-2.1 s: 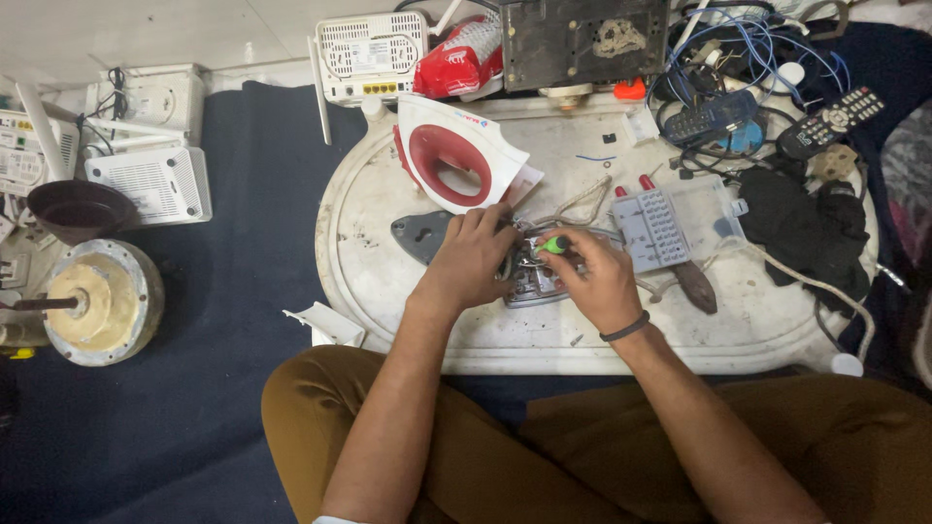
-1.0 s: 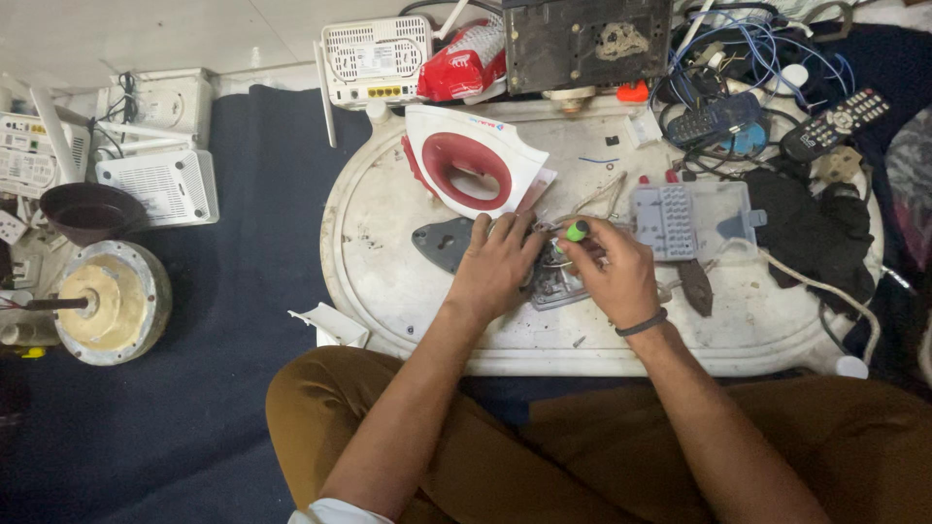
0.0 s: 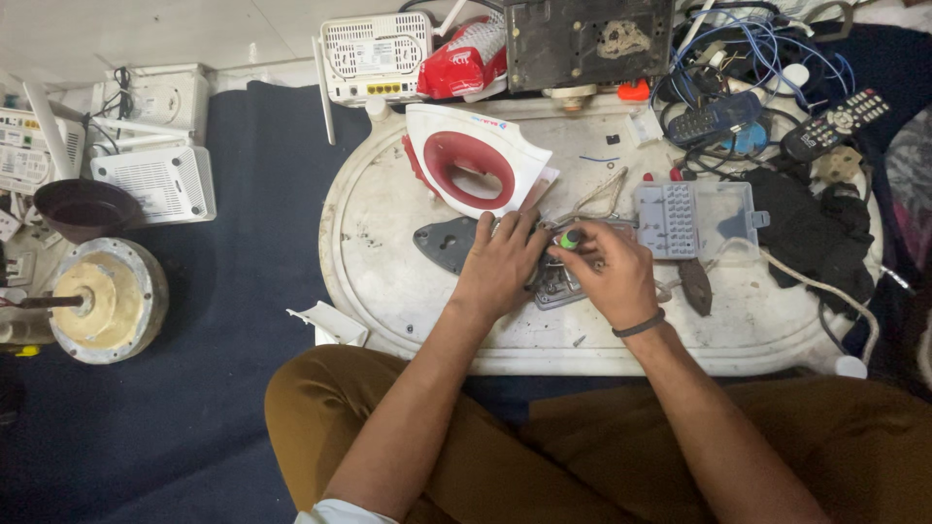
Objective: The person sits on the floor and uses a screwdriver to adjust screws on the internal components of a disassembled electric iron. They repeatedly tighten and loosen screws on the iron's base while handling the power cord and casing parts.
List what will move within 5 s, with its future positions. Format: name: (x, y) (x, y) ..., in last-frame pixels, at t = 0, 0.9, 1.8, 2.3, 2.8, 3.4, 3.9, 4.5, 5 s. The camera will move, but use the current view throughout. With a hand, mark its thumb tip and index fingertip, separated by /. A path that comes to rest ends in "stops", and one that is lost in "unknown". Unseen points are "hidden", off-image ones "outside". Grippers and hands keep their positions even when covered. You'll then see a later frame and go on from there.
left hand: (530, 285)/(544, 231) (545, 263)/(552, 250) (549, 265)/(550, 250) (545, 256)/(551, 248) (553, 258)/(556, 244) stops

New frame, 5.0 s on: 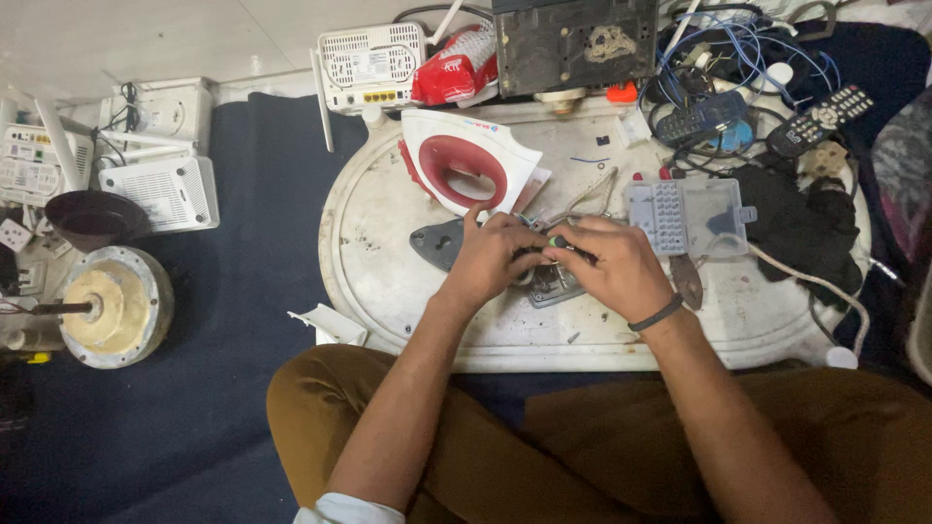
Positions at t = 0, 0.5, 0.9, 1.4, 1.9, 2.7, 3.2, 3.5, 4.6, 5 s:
green-handled screwdriver: (555, 243) (556, 248) (544, 246) (540, 244) (542, 246) (538, 248) (535, 248) (538, 247) (541, 251) (547, 251)
right hand: (548, 255)/(552, 232) (566, 197)/(546, 233) (558, 199)/(555, 245) (534, 202)/(540, 244) (547, 202)/(543, 249) (539, 208)/(560, 251) (525, 222)/(558, 260) (550, 193)/(538, 236) (540, 262)/(534, 233) (543, 267)/(538, 232)

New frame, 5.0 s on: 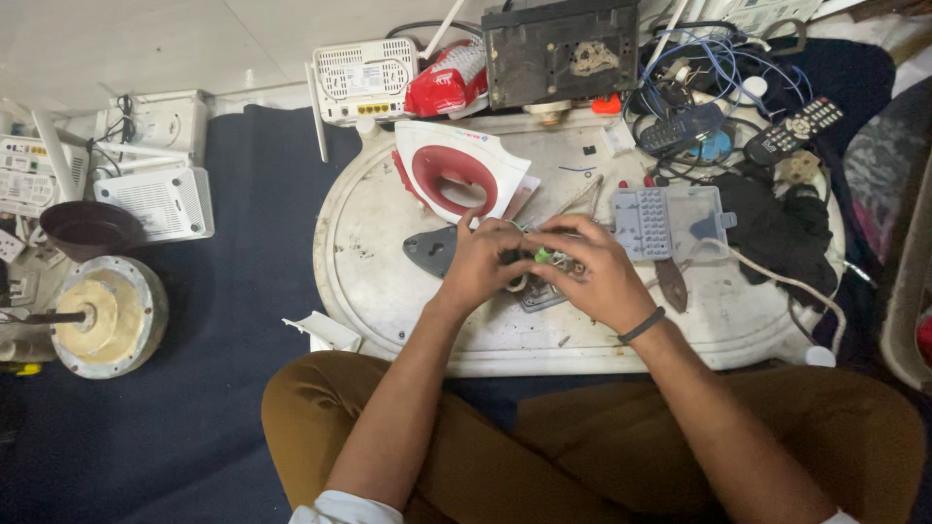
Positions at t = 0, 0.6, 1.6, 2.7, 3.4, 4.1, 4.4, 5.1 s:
green-handled screwdriver: (542, 256) (544, 256) (542, 252) (545, 255) (541, 253) (540, 256) (540, 256) (585, 228)
right hand: (537, 273)/(532, 239) (544, 262)/(540, 241) (546, 261)/(542, 238) (543, 266)/(548, 245) (546, 269)/(542, 247) (551, 259)/(545, 245) (543, 266)/(538, 240) (592, 228)/(588, 200)

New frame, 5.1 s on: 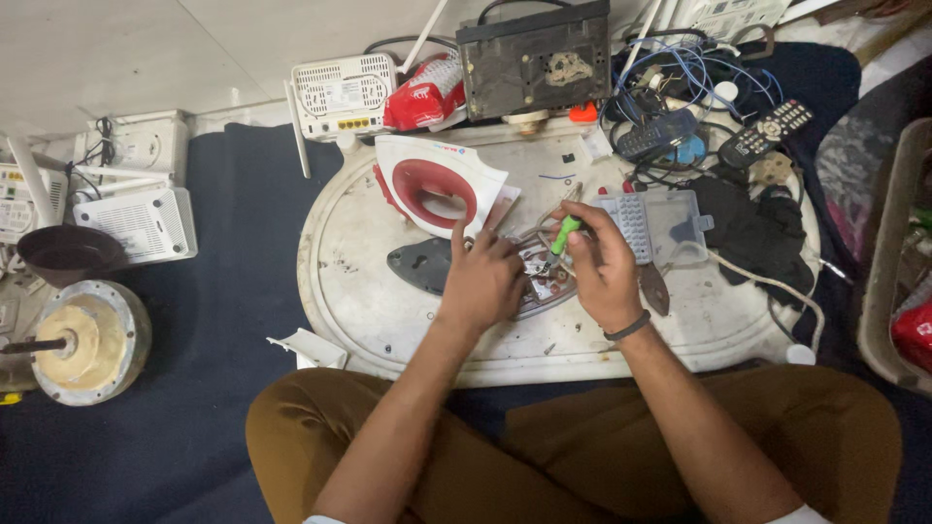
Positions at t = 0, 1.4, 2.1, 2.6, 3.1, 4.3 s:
green-handled screwdriver: (564, 236) (562, 241) (568, 248) stops

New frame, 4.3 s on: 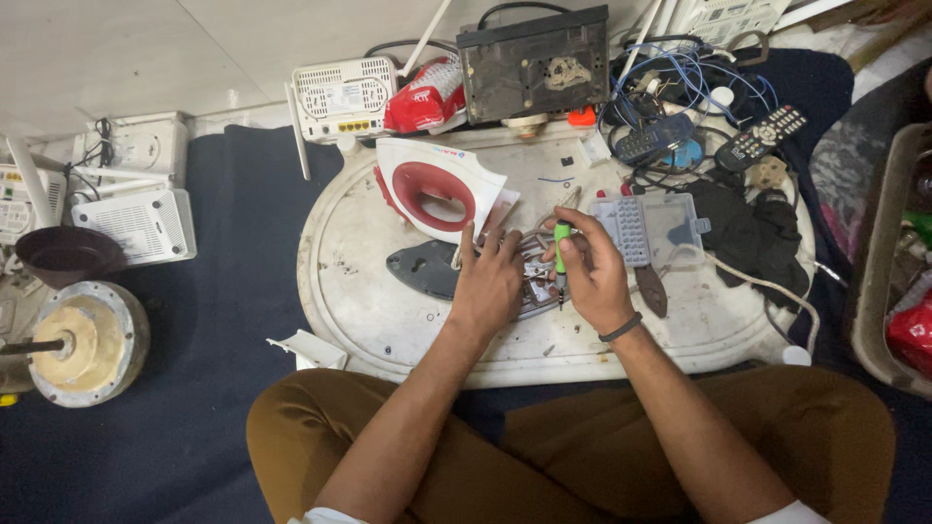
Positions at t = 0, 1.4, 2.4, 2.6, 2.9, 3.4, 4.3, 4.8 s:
green-handled screwdriver: (561, 255) (554, 258) (536, 270) (529, 271) (526, 269) (537, 257) (544, 256) (547, 254)
left hand: (513, 274)/(513, 258) (520, 259)/(518, 256) (489, 258)/(505, 246) (493, 259)/(503, 246) (499, 259)/(501, 245) (494, 256)/(500, 243) (508, 267)/(522, 265) (500, 281)/(525, 266)
right hand: (561, 243)/(558, 212) (526, 262)/(532, 248) (533, 274)/(530, 260) (528, 276)/(518, 251) (527, 279)/(523, 260) (530, 262)/(537, 249) (534, 260)/(537, 246) (536, 258)/(541, 241)

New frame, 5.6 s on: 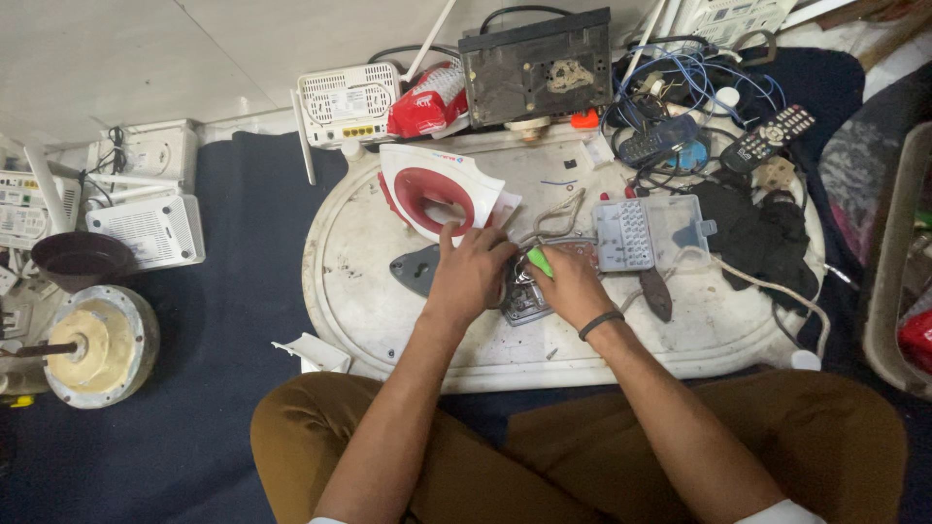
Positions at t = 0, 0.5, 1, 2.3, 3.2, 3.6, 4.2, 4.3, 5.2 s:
green-handled screwdriver: (537, 261) (534, 271) (534, 271) (528, 286) (532, 282) (533, 282) (538, 283) (538, 281) (551, 269)
left hand: (497, 265)/(512, 250) (497, 255)/(501, 248) (515, 293)/(506, 247) (512, 287)/(512, 252) (513, 288)/(510, 263) (514, 289)/(516, 254) (517, 290)/(512, 244) (517, 289)/(512, 245) (512, 286)/(514, 270)
right hand: (527, 266)/(540, 263) (531, 282)/(527, 265) (531, 282)/(537, 272) (522, 294)/(524, 286) (525, 291)/(527, 292) (519, 289)/(523, 292) (519, 285)/(535, 293) (520, 285)/(537, 296) (529, 278)/(532, 273)

